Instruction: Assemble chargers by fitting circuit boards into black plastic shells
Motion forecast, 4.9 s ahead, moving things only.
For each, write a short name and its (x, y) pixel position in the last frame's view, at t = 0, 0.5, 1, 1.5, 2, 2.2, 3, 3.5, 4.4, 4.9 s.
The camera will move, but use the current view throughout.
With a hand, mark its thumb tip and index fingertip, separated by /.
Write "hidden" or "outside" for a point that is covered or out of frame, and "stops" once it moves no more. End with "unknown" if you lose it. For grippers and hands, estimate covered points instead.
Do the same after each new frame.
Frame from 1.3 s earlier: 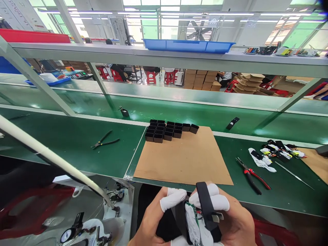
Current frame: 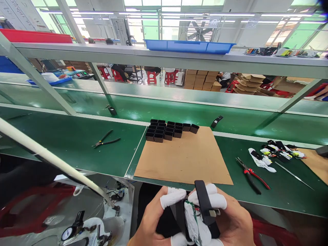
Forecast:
black charger shell with circuit board: (193, 219) (192, 220) (192, 221) (192, 220) (190, 211) (185, 212) (186, 198) (184, 196) (193, 208) (182, 197)
left hand: (186, 242)/(178, 197) (187, 245)/(179, 198) (186, 242)/(178, 198) (186, 240)/(179, 197) (191, 243)/(180, 192) (178, 232)/(182, 191) (180, 198)/(175, 186) (182, 198)/(174, 184) (195, 230)/(177, 194) (180, 196)/(183, 190)
right hand: outside/(196, 211) outside/(196, 207) outside/(196, 212) outside/(193, 208) outside/(192, 193) outside/(194, 195) (195, 194)/(189, 181) (192, 194)/(189, 181) (196, 184)/(190, 189) (194, 188)/(192, 191)

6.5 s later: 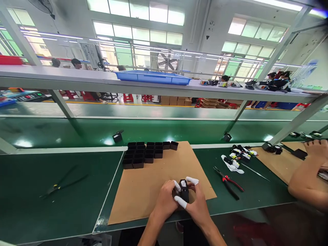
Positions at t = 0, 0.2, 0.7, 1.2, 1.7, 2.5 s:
black charger shell with circuit board: (184, 192) (182, 188) (184, 181) (188, 182) (184, 187) (190, 194)
left hand: (177, 199)/(178, 193) (179, 195)/(180, 190) (174, 183)/(173, 177) (172, 181)/(171, 177) stops
right hand: (180, 195)/(186, 180) (191, 186)/(184, 179) (186, 187)/(181, 180) (191, 192)/(186, 183) (187, 193)/(186, 188) (193, 197)/(190, 191)

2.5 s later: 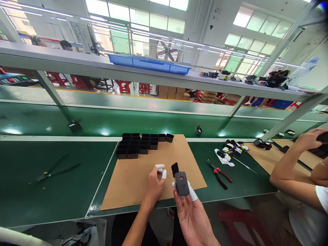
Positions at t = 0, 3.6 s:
left hand: (164, 171)/(164, 168) (181, 188)/(178, 181)
right hand: (184, 186)/(182, 181) (185, 177)/(184, 176)

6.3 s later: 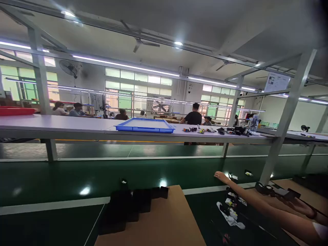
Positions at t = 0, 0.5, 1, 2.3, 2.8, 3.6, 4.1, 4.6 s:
right hand: (191, 211)/(184, 204) outside unknown

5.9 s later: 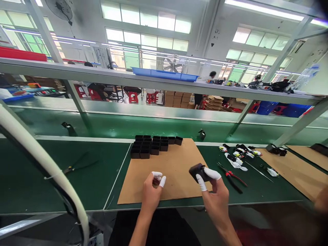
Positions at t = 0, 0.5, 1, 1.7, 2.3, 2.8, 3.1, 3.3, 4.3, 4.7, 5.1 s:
black charger shell with circuit board: (198, 172) (190, 178) (194, 172) (188, 183) (188, 197) (193, 193) (185, 137) (180, 130) (168, 133) stops
green circuit board with black plug cover: hidden hidden hidden (240, 154) (240, 154) (240, 154) (240, 154) (240, 154) (240, 154) (239, 163) (237, 158)
left hand: (165, 177)/(162, 178) (163, 175)/(162, 179) (164, 176)/(162, 177) (200, 170)/(193, 168) (198, 181)/(195, 184) (202, 181)/(199, 175) (194, 135)/(188, 134) (188, 126)/(185, 126) (182, 157)/(179, 154) (173, 147)/(172, 146) (166, 145)/(169, 146)
right hand: (198, 179)/(202, 173) (186, 178)/(188, 174) (199, 167)/(196, 168) (203, 166)/(201, 166) (200, 169)/(197, 178) (205, 165)/(200, 177) (205, 162)/(197, 171) (215, 159)/(210, 159) (234, 151)/(234, 149) (239, 170)/(236, 164) (235, 161)/(234, 158)

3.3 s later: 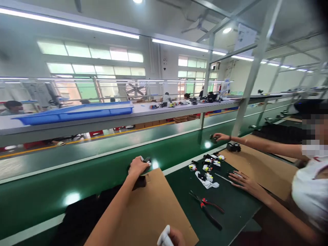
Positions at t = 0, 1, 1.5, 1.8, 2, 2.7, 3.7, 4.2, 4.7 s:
black charger shell with circuit board: (146, 164) (133, 172) stops
black plastic shell: (121, 205) (121, 205) (120, 205) (119, 206) (131, 207) (142, 218) (144, 222) (143, 243) outside
green circuit board with black plug cover: (208, 177) (208, 177) (211, 188) (205, 189) (193, 190) (146, 196) (146, 197) (150, 220) (136, 219)
left hand: (149, 161)/(146, 162) (140, 225)/(136, 218) (125, 211)/(125, 208) (118, 209)/(122, 207) (127, 212)/(129, 213) (142, 223)/(134, 208) (139, 226)/(137, 206) (136, 243)/(144, 229) outside/(143, 229)
right hand: (175, 218)/(171, 217) (202, 174)/(202, 172) (214, 196)/(210, 189) (206, 192)/(204, 185) unknown

